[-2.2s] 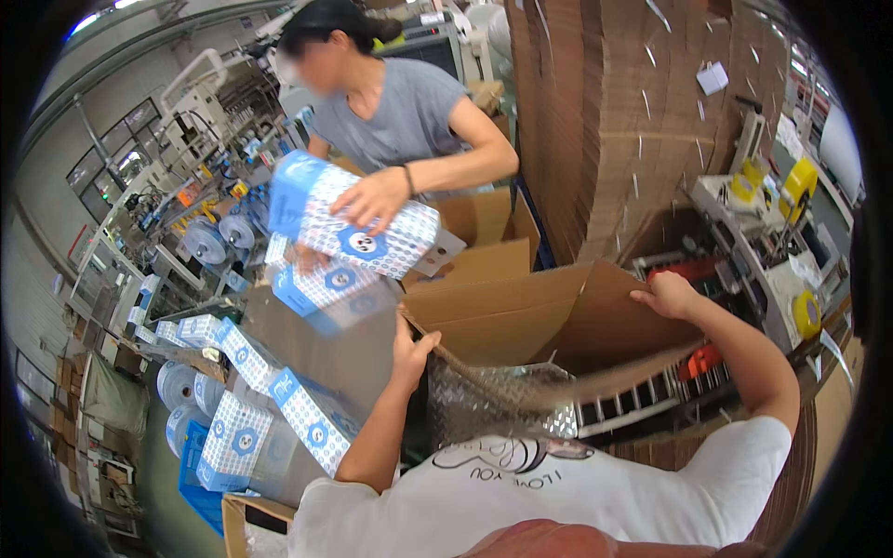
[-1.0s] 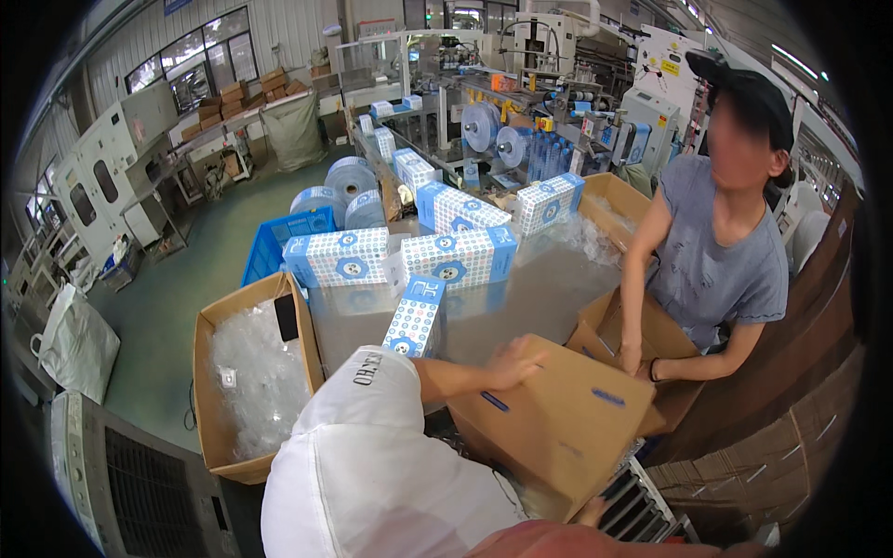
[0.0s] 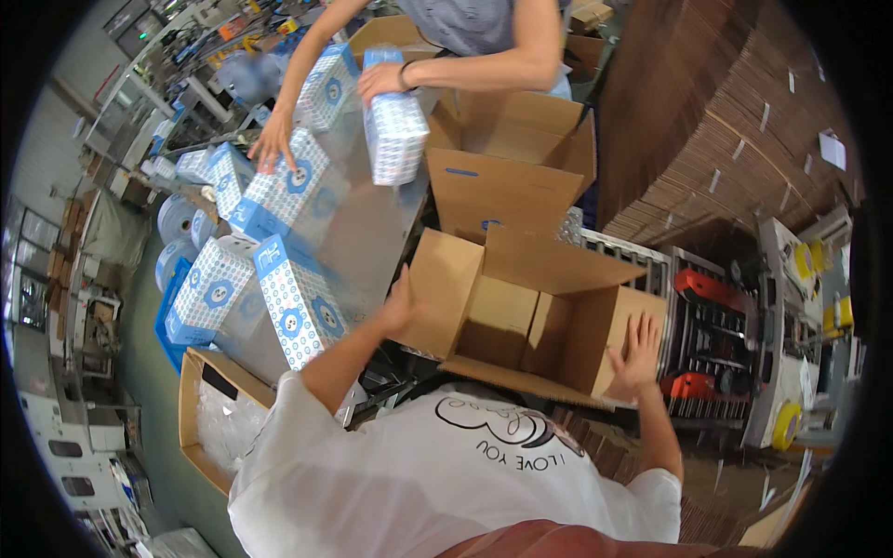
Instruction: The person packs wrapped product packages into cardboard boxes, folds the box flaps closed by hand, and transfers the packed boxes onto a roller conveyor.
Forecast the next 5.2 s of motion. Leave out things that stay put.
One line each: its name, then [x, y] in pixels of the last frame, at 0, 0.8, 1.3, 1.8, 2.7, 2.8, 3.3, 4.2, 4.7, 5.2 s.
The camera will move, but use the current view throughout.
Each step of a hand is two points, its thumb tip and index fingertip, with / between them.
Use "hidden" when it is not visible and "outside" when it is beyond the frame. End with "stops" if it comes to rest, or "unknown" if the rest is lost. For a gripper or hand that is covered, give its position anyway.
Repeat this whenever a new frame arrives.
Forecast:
brown cardboard box: [523, 321] [514, 288] [515, 297] stops
blue and white tissue pack: [297, 307] [299, 307] [173, 299] [156, 285] [483, 344] [477, 343] hidden hidden hidden hidden
blue and white tissue pack: [230, 179] [230, 179] [233, 172] [311, 225] [476, 303] [472, 304] [490, 308] stops
blue and white tissue pack: [195, 165] [195, 165] [195, 165] [195, 165] [195, 165] [195, 165] [195, 165] [244, 196] [325, 231] [295, 266]
blue and white tissue pack: hidden [154, 190] [154, 190] [154, 190] [154, 190] [154, 190] [214, 173] [199, 268] [506, 344] [501, 359]
left hand: [427, 305]/[410, 264] [307, 318]/[331, 286] [182, 321]/[188, 296] [175, 313]/[180, 284] [461, 360]/[481, 328] [456, 352]/[473, 326] [261, 179]/[244, 175] [364, 286]/[349, 229] [472, 362]/[506, 333] [464, 356]/[495, 329]
right hand: [615, 346]/[637, 314] [528, 288]/[539, 256] [256, 209]/[249, 193] [303, 220]/[289, 181] [486, 331]/[471, 290] [484, 332]/[470, 295] [317, 207]/[319, 193] [357, 186]/[332, 119] [457, 293]/[450, 252] [419, 321]/[389, 272]

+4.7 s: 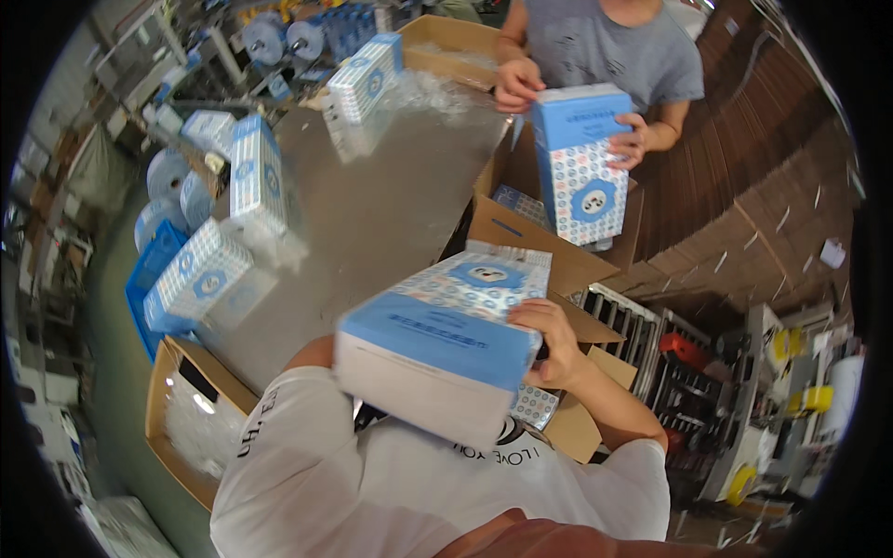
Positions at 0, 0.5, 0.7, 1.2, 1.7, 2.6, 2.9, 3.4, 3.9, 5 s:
blue and white tissue pack: [453, 335] [415, 372] [466, 342] [503, 323] hidden hidden [491, 351] hidden hidden hidden
blue and white tissue pack: [530, 405] [524, 418] [516, 409] [473, 386] hidden hidden hidden hidden hidden hidden
blue and white tissue pack: [255, 174] [255, 174] [255, 174] [255, 174] [255, 174] [255, 174] [255, 174] [255, 174] [255, 174] [328, 181]
blue and white tissue pack: [209, 133] [209, 133] [209, 133] [209, 133] [209, 133] [209, 133] [209, 133] [209, 133] [209, 133] [297, 176]
small clear plastic packets: hidden hidden hidden hidden hidden [239, 454] [311, 323] [492, 293] [450, 333] hidden
left hand: [473, 403]/[509, 378] [464, 396]/[498, 373] [462, 393]/[494, 370] [470, 376]/[485, 350] [286, 442]/[272, 456] [224, 447]/[234, 446] [290, 313]/[305, 314] [485, 294]/[488, 280] [447, 323]/[460, 303] [275, 214]/[250, 206]
right hand: [506, 361]/[514, 326] [467, 387]/[464, 349] [513, 370]/[501, 334] [495, 332]/[482, 301] [467, 320]/[460, 300] [435, 309]/[431, 293] [353, 358]/[350, 304] [532, 329]/[521, 300] [541, 313]/[540, 307] [298, 195]/[303, 169]

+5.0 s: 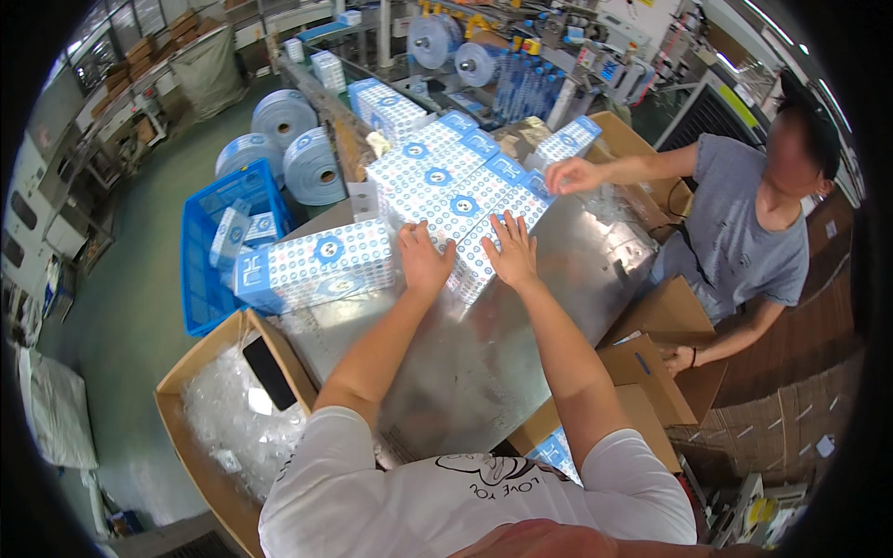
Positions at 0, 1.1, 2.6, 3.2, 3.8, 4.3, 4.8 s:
brown cardboard box: [593, 432] [593, 432] [600, 465] [623, 497] [625, 495] [648, 502] [686, 525]
blue and white tissue pack: [500, 237] [600, 290] [586, 446] [586, 446] hidden hidden hidden
blue and white tissue pack: [460, 209] [589, 401] [547, 482] [547, 482] hidden hidden hidden
left hand: [452, 249]/[427, 224] [590, 437]/[624, 386] [594, 423]/[595, 396] [615, 497]/[635, 461] [615, 446]/[615, 415] [624, 484]/[634, 459] [667, 503]/[677, 482]
right hand: [482, 242]/[493, 217] [636, 369]/[679, 317] [616, 517]/[613, 523] [588, 525]/[622, 505] [606, 530]/[637, 515] [662, 505]/[678, 496] [655, 520]/[674, 516]

